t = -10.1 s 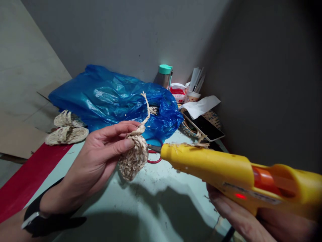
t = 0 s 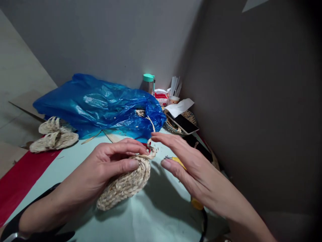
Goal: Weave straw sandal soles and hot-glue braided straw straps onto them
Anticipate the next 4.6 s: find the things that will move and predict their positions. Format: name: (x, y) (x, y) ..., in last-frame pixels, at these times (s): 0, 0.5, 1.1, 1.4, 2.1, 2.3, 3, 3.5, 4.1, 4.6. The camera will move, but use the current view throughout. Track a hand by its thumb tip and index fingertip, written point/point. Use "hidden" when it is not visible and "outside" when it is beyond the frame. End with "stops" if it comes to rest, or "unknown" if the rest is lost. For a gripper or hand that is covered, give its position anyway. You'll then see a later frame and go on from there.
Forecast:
woven straw sole with braid tail: (126, 183) (125, 174) (123, 167) (124, 167) (122, 164) (121, 164) (121, 161) stops
left hand: (144, 160)/(149, 157) (144, 152)/(148, 141) (139, 145)/(140, 140) (138, 145)/(138, 138) (133, 142)/(133, 135) (132, 141)/(133, 135) (127, 139)/(128, 132) (127, 139)/(128, 132) (127, 138)/(124, 132) (125, 139)/(122, 130)
right hand: (163, 161)/(152, 142) (167, 151)/(163, 161) (155, 162)/(153, 176) (153, 164)/(147, 175) (148, 165)/(137, 160) (145, 165)/(137, 158) (143, 171)/(133, 160) (141, 172)/(130, 162) (140, 173)/(130, 158) (140, 173)/(131, 156)

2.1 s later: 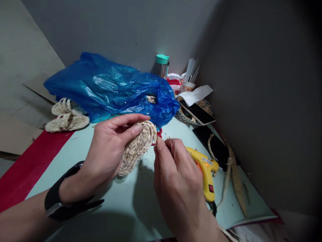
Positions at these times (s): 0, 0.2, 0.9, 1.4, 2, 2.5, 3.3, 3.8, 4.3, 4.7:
woven straw sole with braid tail: (136, 148) (136, 148) (135, 145) (135, 146) (135, 145) (135, 144) (138, 145) (140, 152) (145, 151) (144, 164)
left hand: (148, 125)/(149, 118) (148, 125)/(149, 118) (143, 122)/(144, 114) (143, 122)/(144, 114) (142, 120)/(140, 114) (140, 121)/(137, 112) (140, 120)/(133, 108) (142, 125)/(136, 110) (145, 124)/(139, 108) (148, 123)/(149, 102)
right hand: (165, 151)/(152, 146) (162, 152)/(152, 143) (159, 157)/(147, 145) (158, 158)/(144, 147) (156, 159)/(144, 143) (156, 159)/(144, 141) (162, 164)/(156, 137) (153, 153)/(154, 129) (159, 154)/(173, 123) (143, 180)/(156, 134)

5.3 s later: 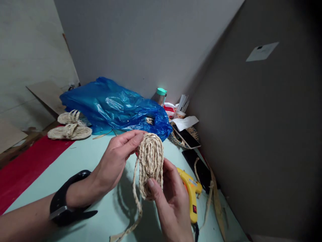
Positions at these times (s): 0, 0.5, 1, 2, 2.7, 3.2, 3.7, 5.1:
woven straw sole with braid tail: (150, 165) (145, 167) (149, 169) (157, 178) (151, 177) (146, 163) (147, 160) (130, 158)
left hand: (145, 132)/(151, 135) (148, 138)/(150, 142) (158, 150)/(157, 154) (153, 140)/(162, 152) (161, 163)/(155, 147) (152, 148)/(146, 139) (149, 147)/(146, 141) (127, 146)/(123, 138)
right hand: (150, 180)/(157, 159) (146, 181)/(149, 161) (159, 169)/(161, 153) (167, 153)/(167, 156) (170, 158)/(166, 151) (202, 140)/(199, 146) (172, 137)/(180, 152) (161, 156)/(164, 171)

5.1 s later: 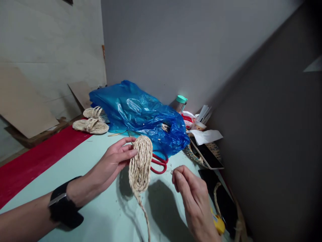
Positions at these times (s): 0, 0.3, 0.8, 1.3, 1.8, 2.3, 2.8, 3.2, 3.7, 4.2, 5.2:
woven straw sole with braid tail: (141, 164) (144, 179) (147, 199) (147, 212) stops
left hand: (140, 150)/(137, 141) (146, 160)/(145, 151) (147, 178)/(150, 160) (146, 160)/(147, 163) (154, 162)/(133, 174) (159, 215)/(154, 216) (146, 171)/(119, 190) (139, 165)/(138, 166) (160, 187)/(150, 196) (161, 190)/(158, 207) (155, 190)/(151, 208)
right hand: (177, 171)/(178, 190) (172, 178)/(182, 200) (178, 168)/(174, 167) (179, 167)/(175, 167) (185, 172)/(198, 206) (181, 206)/(174, 207) (177, 208)/outside (181, 200)/(174, 199) (172, 183)/(169, 207) (158, 195)/(153, 199) (155, 183)/(153, 194)

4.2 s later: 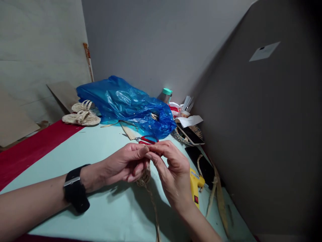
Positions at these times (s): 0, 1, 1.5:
left hand: (151, 147)/(150, 164) (146, 149)/(144, 166) (151, 158)/(149, 154)
right hand: (149, 153)/(145, 153) (147, 146)/(145, 153) (149, 147)/(152, 163)

